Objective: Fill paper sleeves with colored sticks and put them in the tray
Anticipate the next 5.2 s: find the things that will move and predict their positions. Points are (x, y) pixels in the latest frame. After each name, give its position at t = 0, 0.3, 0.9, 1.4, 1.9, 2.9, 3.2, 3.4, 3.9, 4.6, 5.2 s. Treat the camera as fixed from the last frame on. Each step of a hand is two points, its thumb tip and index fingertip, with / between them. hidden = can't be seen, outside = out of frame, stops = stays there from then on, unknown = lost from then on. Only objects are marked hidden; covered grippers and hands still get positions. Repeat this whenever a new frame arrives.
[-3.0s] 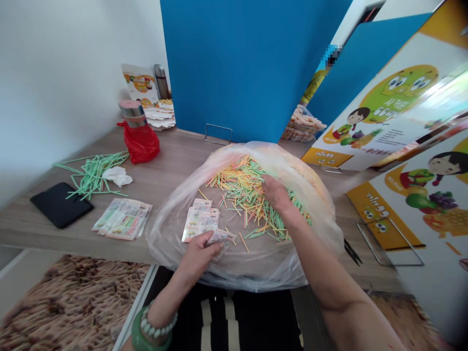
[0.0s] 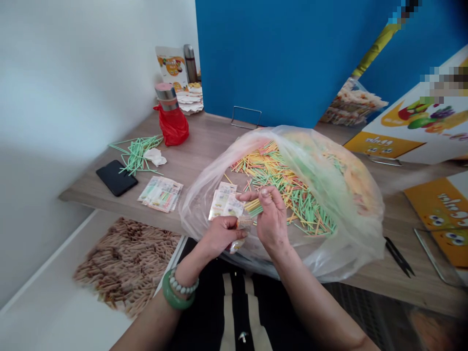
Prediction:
printed paper sleeve: (238, 236) (237, 236) (241, 230) (249, 226) (253, 210) (173, 196) (166, 196) stops
printed paper sleeve: hidden hidden hidden hidden hidden (233, 207) (235, 208) (227, 216) (225, 222) (231, 245) (272, 265)
bunch of colored sticks: (253, 206) (248, 212) (245, 219) (249, 227) (253, 215) hidden hidden hidden hidden hidden hidden
left hand: (250, 234)/(241, 236) (248, 232)/(239, 235) (249, 230)/(238, 236) (254, 213)/(257, 223) (251, 205)/(256, 209) (171, 189)/(176, 182) (174, 189)/(173, 179) (215, 212)/(216, 202) (230, 216)/(232, 217) (227, 243)/(231, 250) (261, 260)/(264, 265)
right hand: (262, 191)/(257, 199) (256, 198)/(253, 207) (247, 205)/(247, 212) (247, 203)/(240, 210) (258, 211)/(262, 219) (236, 208)/(236, 196) (243, 204)/(239, 204) (237, 211)/(233, 214) (251, 211)/(254, 223) (243, 218)/(240, 218) (280, 232)/(275, 232)

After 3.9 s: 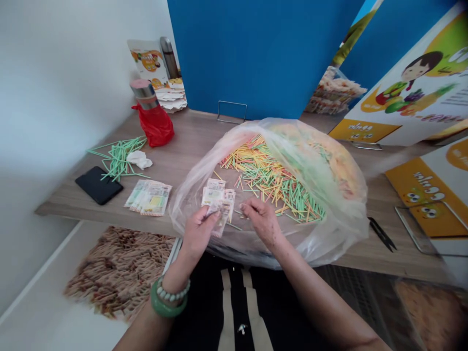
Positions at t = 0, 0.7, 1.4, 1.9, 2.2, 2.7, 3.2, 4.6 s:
printed paper sleeve: (218, 219) (226, 241) (267, 256) (267, 257) (265, 257) (265, 256) hidden (262, 222)
left hand: (221, 212)/(224, 214) (222, 239)/(226, 246) (256, 252)/(260, 257) (257, 253)/(256, 257) (257, 254)/(255, 257) (258, 254)/(252, 257) unknown
right hand: (243, 206)/(247, 217) (236, 214)/(234, 214) (273, 224)/(269, 224) (268, 196)/(270, 192) (270, 191)/(274, 187) (276, 188)/(275, 188) (281, 189)/(278, 187) unknown

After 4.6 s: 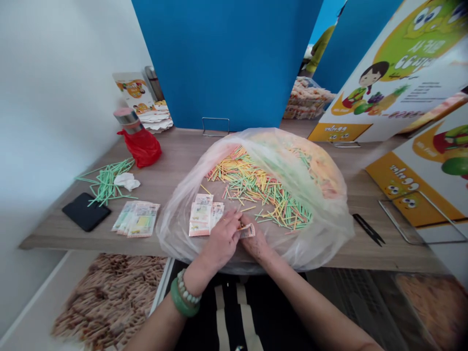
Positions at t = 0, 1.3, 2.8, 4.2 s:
printed paper sleeve: (246, 231) (230, 231) (234, 234) (148, 219)
bunch of colored sticks: hidden (253, 210) (238, 225) hidden
left hand: (241, 230)/(247, 228) (233, 228)/(230, 233) (235, 223)/(241, 223) (144, 208)/(142, 203)

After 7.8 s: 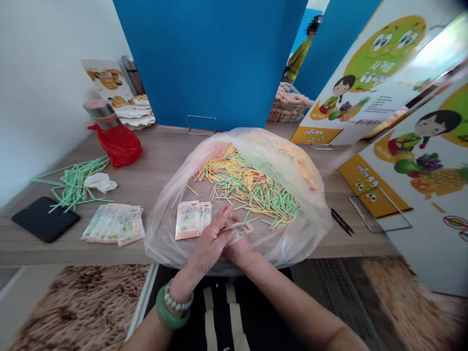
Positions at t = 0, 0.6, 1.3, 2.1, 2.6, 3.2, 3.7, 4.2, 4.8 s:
printed paper sleeve: (238, 231) (249, 250) (241, 235) (216, 217) (218, 226) (216, 229) (214, 232) (215, 235) (212, 221)
bunch of colored sticks: hidden (254, 202) (236, 220) (244, 213) (231, 220) (231, 228) (243, 212) (220, 225) (214, 220)
left hand: (233, 230)/(238, 220) (241, 249)/(242, 253) (234, 237)/(236, 239) (221, 218)/(223, 212) (221, 226)/(220, 231) (220, 227)/(217, 234) (220, 230)/(208, 244) (225, 233)/(220, 241) unknown
right hand: (213, 234)/(207, 230) (255, 207)/(252, 210) (228, 222)/(226, 219) (239, 215)/(237, 215) (224, 223)/(223, 223) (224, 227)/(225, 228) (238, 202)/(238, 206) (218, 214)/(220, 220) (219, 227)/(221, 233)

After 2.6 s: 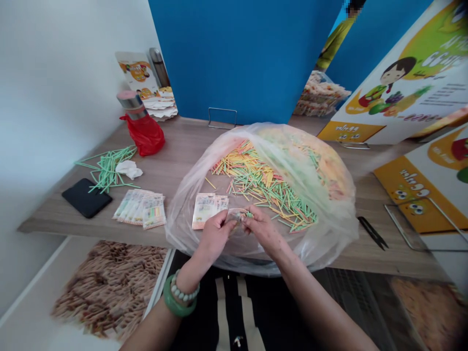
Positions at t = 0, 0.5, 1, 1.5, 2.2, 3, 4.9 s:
printed paper sleeve: (235, 220) (234, 223) (231, 226) (234, 229) (231, 215) (159, 209) (153, 212)
printed paper sleeve: hidden hidden hidden hidden hidden (209, 207) (231, 219)
bunch of colored sticks: (249, 215) (249, 224) (263, 210) (239, 220) (232, 214) hidden hidden
left hand: (237, 220)/(237, 225) (236, 222)/(234, 228) (236, 225)/(224, 237) (242, 228)/(236, 235) unknown
right hand: (242, 219)/(240, 218) (241, 222)/(242, 223) (258, 198)/(259, 202) (237, 209)/(238, 215) (236, 222)/(237, 227) (207, 212)/(214, 201) (266, 171)/(258, 170)

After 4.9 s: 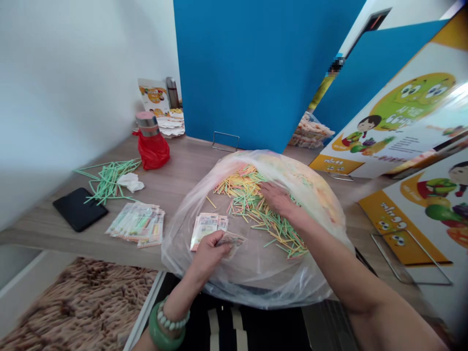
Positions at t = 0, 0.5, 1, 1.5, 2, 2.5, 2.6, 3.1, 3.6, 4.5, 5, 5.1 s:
printed paper sleeve: (231, 241) (225, 247) (248, 252) (229, 247) (232, 248) (228, 253) (227, 252) (233, 248) (234, 261) (197, 246) (147, 218) (149, 219)
bunch of colored sticks: (263, 193) (255, 212) (244, 236) (247, 235) (244, 238) (252, 237) (255, 237) (238, 235) (234, 258) hidden hidden hidden
left hand: (233, 246)/(234, 245) (230, 243)/(229, 240) (245, 253)/(248, 258) (234, 242)/(230, 237) (234, 244)/(229, 252) (230, 245)/(224, 248) (228, 245)/(217, 250) (237, 252)/(224, 253) (238, 246)/(235, 257) (188, 232)/(191, 236) (150, 214)/(145, 205) (158, 216)/(156, 209)

